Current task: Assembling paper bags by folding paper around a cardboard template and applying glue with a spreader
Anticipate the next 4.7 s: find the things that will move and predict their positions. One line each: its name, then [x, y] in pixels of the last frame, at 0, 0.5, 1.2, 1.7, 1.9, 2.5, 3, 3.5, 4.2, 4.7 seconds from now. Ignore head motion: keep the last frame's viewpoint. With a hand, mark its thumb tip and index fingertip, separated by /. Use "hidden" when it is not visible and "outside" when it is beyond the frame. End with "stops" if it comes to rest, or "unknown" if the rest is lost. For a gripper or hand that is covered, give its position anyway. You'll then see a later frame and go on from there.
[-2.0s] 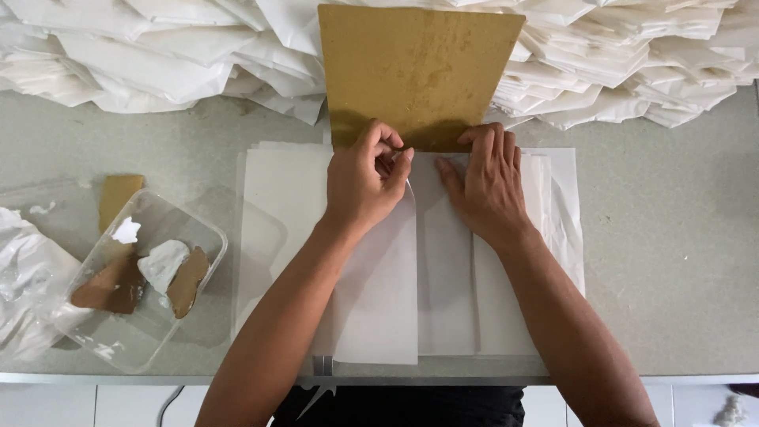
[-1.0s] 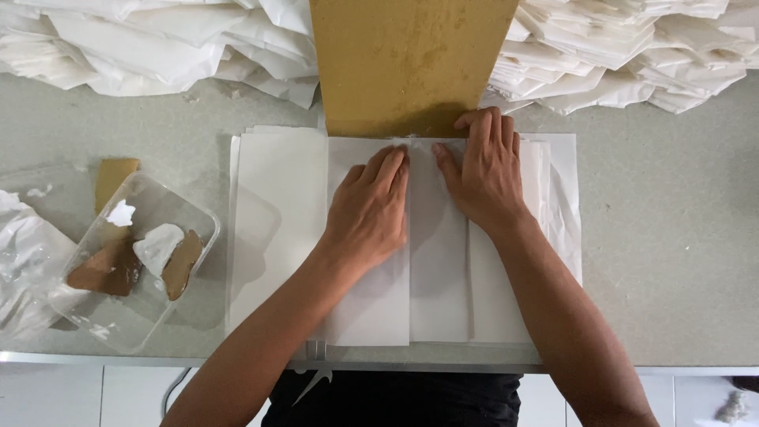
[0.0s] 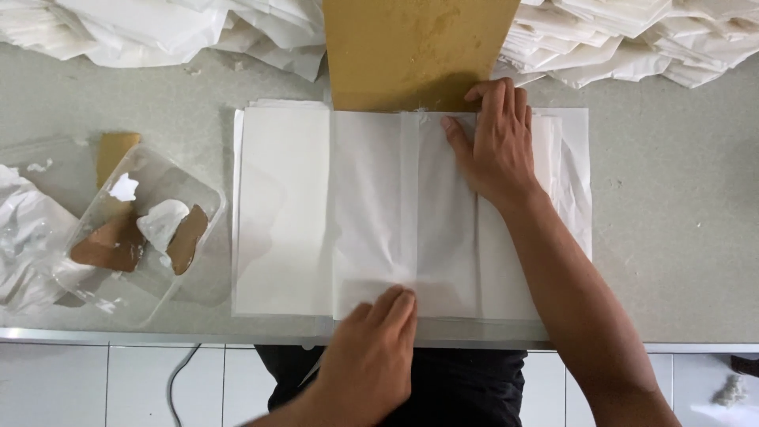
tan cardboard template: [415, 45] [414, 34] [416, 39] [420, 39] [422, 41] [416, 40] [413, 40] [411, 32] [398, 167] [403, 161]
folded white paper bag: [406, 216] [403, 215] [403, 218] [405, 217] [406, 216] [407, 221] [407, 220] [407, 220] [396, 278] [405, 278]
left hand: [401, 336]/[411, 305] [402, 226]/[428, 142] [416, 322]/[460, 197] [425, 254]/[428, 183] [423, 279]/[441, 198] [418, 195]/[410, 162] [404, 172]/[400, 140] [247, 99]/[280, 62] [369, 129]/[362, 117] [393, 150]/[383, 124]
right hand: [451, 123]/[472, 102] [449, 126]/[469, 103] [446, 122]/[469, 103] [446, 123]/[470, 104] [447, 123]/[470, 104] [448, 124]/[469, 104] [455, 124]/[470, 102] [520, 86]/[491, 71] [464, 108]/[471, 109] [464, 109]/[478, 95]

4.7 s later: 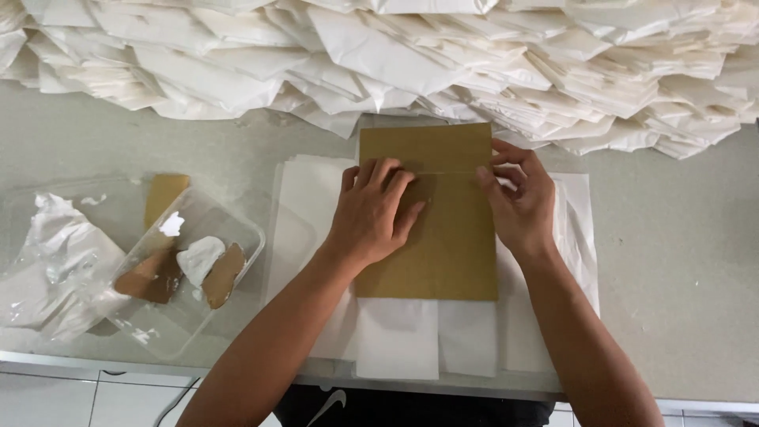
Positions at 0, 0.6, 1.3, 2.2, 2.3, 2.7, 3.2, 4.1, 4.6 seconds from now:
tan cardboard template: [427, 213] [433, 195] [412, 260] [429, 319] [428, 327] [432, 316] [439, 311] stops
folded white paper bag: [427, 323] [441, 323] [492, 151] [439, 198] [434, 203] [425, 194] [428, 191] [432, 189] [421, 183]
left hand: [418, 203]/[410, 180] [326, 154]/[372, 143] [376, 186]/[375, 195] [367, 172]/[362, 193] [355, 164]/[354, 182] [335, 151]/[323, 176] [427, 229]/[425, 221] [434, 217]/[424, 171] [443, 234]/[459, 210]
right hand: [484, 171]/[496, 161] [503, 152]/[523, 118] [309, 298]/[340, 272] [333, 408]/[361, 368] [337, 419]/[365, 384] [354, 420]/[382, 369] [364, 322]/[379, 301] [475, 192]/[479, 200] [467, 198]/[468, 194]

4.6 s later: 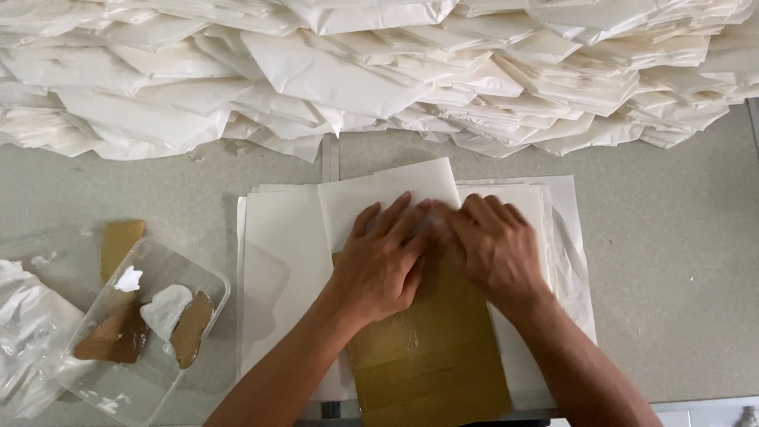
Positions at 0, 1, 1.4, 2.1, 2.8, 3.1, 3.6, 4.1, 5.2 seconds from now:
left hand: [420, 260]/[436, 232] [416, 265]/[430, 237] [417, 263]/[431, 238] [418, 260]/[441, 228] [416, 264]/[437, 228] [416, 256]/[429, 221] [379, 232]/[379, 205] [343, 239]/[327, 244] [310, 173]/[305, 194]
right hand: [442, 220]/[444, 213] [427, 224]/[441, 172] [427, 217]/[443, 166] [465, 212]/[472, 216] [456, 162]/[458, 164] [451, 159]/[455, 155] [409, 205]/[405, 198] [401, 222]/[400, 224] [396, 223]/[398, 227]

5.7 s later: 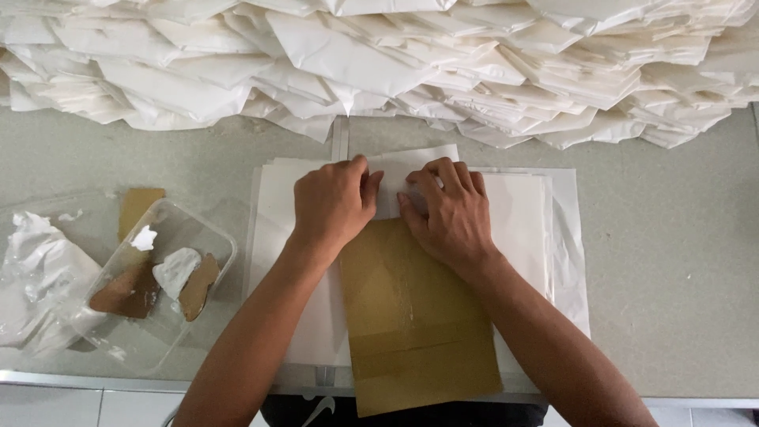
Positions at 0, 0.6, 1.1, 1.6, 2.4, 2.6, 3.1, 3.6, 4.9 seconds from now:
brown cardboard glue spreader: [198, 286] [198, 286] [198, 286] [198, 286] [174, 270] [219, 235] [421, 100] [437, 144] [413, 177]
left hand: [378, 174]/[358, 189] [372, 180]/[369, 179] [385, 188]/[381, 184] [421, 219]/[409, 213] [413, 216]/[410, 208] [428, 216]/[420, 204] [415, 219]/[410, 213] [417, 219]/[406, 216] [435, 244]/[418, 250]
right hand: [404, 194]/[414, 185] [410, 161]/[404, 146] [437, 187]/[438, 189] [274, 261]/[256, 243] [156, 273]/[139, 277] [220, 218]/[206, 218] [423, 118]/[424, 111] [426, 151]/[432, 148] [397, 167]/[391, 176]

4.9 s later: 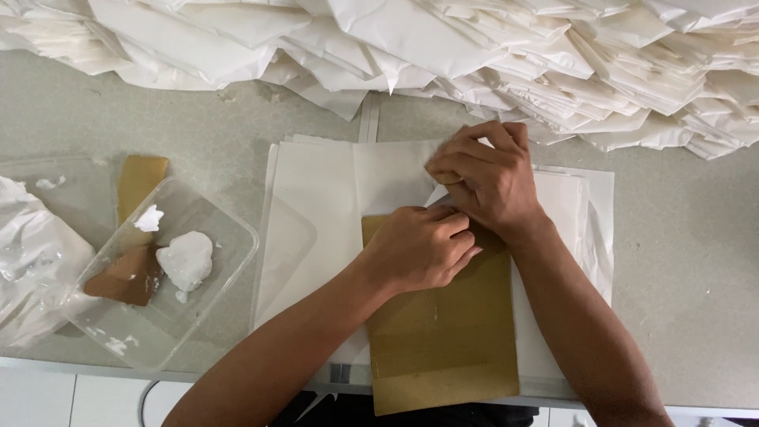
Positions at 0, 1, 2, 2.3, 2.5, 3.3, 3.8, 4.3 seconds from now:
brown cardboard glue spreader: [451, 170] [445, 172] [389, 183] [221, 274] [210, 279] [217, 271] stops
left hand: [471, 245]/[450, 249] [472, 246]/[449, 252] [434, 206]/[434, 192] [425, 193]/[428, 168] [416, 194]/[421, 154] [391, 182]/[403, 145] [401, 181]/[400, 142] [423, 181]/[414, 149]
right hand: [441, 159]/[433, 169] [442, 170]/[431, 182] [424, 201]/[405, 197] [226, 280]/[232, 290] [216, 281]/[207, 290] [438, 183]/[429, 164] [427, 150]/[430, 150] [438, 142]/[437, 150]

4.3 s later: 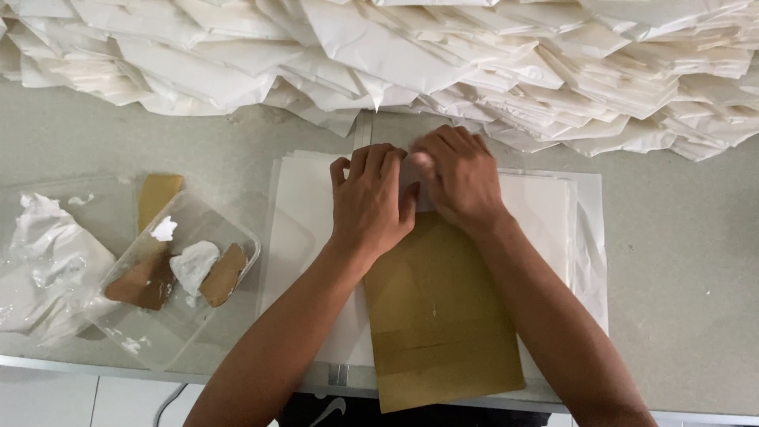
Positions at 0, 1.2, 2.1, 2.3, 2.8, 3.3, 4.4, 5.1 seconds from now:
left hand: [413, 188]/[402, 159] [405, 186]/[397, 161] [409, 180]/[401, 163] [408, 182]/[406, 165] [411, 164]/[414, 163] [421, 167]/[423, 166] [420, 167]/[415, 163] [413, 164]/[409, 150]
right hand: [420, 150]/[422, 158] [415, 149]/[419, 155] [419, 141]/[416, 144] [422, 142]/[418, 141] [423, 137]/[422, 144] [430, 139]/[450, 176] [430, 138]/[441, 162] [426, 140]/[437, 160]

